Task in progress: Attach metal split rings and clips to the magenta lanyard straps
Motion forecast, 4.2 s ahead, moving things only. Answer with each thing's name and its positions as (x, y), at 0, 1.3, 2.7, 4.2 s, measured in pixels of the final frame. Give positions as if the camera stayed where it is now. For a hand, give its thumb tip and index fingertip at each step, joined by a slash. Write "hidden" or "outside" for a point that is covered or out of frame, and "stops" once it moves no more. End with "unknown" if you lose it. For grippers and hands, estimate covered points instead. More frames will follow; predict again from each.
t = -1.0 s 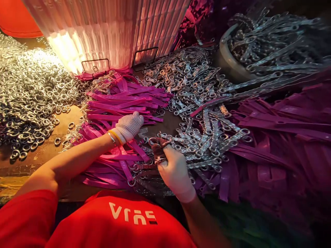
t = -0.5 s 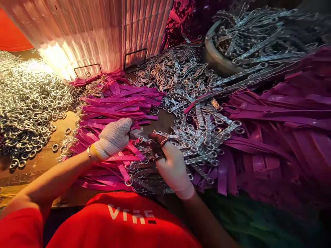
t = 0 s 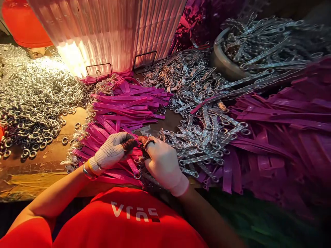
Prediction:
handful of silver metal clips: (144, 149) hidden (150, 149) (163, 142)
left hand: (139, 140)/(132, 148) (128, 154)/(130, 159) (136, 157)/(144, 133) (139, 134)/(140, 134)
right hand: (150, 154)/(143, 150) (142, 158)/(141, 157) (148, 157)/(133, 141) (167, 149)/(162, 151)

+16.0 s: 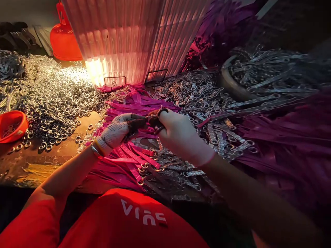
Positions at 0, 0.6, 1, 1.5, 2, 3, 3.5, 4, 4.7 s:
handful of silver metal clips: (154, 121) (164, 133) (169, 139) (155, 145) (149, 148) (151, 146) hidden hidden hidden

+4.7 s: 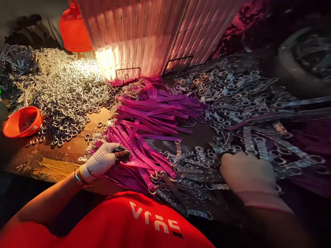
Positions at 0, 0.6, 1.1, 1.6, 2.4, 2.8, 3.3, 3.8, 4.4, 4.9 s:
handful of metal split rings: hidden hidden hidden hidden hidden hidden (146, 155) (153, 165) (149, 169) (143, 167)
handful of silver metal clips: hidden (175, 165) (182, 158) (183, 154) (169, 153) hidden hidden hidden hidden hidden
left hand: (130, 153)/(127, 160) (173, 161)/(165, 166) (161, 141)/(162, 143) (159, 131)/(158, 129) (159, 156)/(160, 157) (158, 154)/(159, 158) (163, 145)/(164, 140) (175, 158)/(179, 155) (171, 156)/(167, 158) (169, 154)/(163, 159)
right hand: (230, 159)/(228, 169) (177, 170)/(168, 160) (189, 167)/(184, 167) (192, 164)/(181, 156) (174, 163)/(168, 162) (171, 162)/(168, 161) (226, 169)/(218, 165) (220, 157)/(205, 144) (171, 149)/(171, 146) (169, 158)/(157, 145)

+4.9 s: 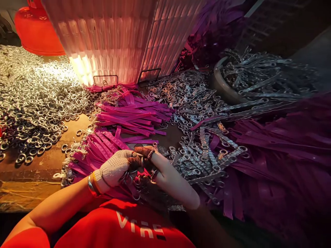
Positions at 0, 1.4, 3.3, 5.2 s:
handful of metal split rings: (126, 176) (136, 153) (136, 146) hidden
left hand: (148, 161)/(144, 165) (157, 146)/(150, 149) (150, 140)/(150, 141) (139, 147)/(135, 149)
right hand: (149, 163)/(137, 152) (168, 164)/(158, 161) (183, 188)/(173, 180) (204, 161)/(197, 158)

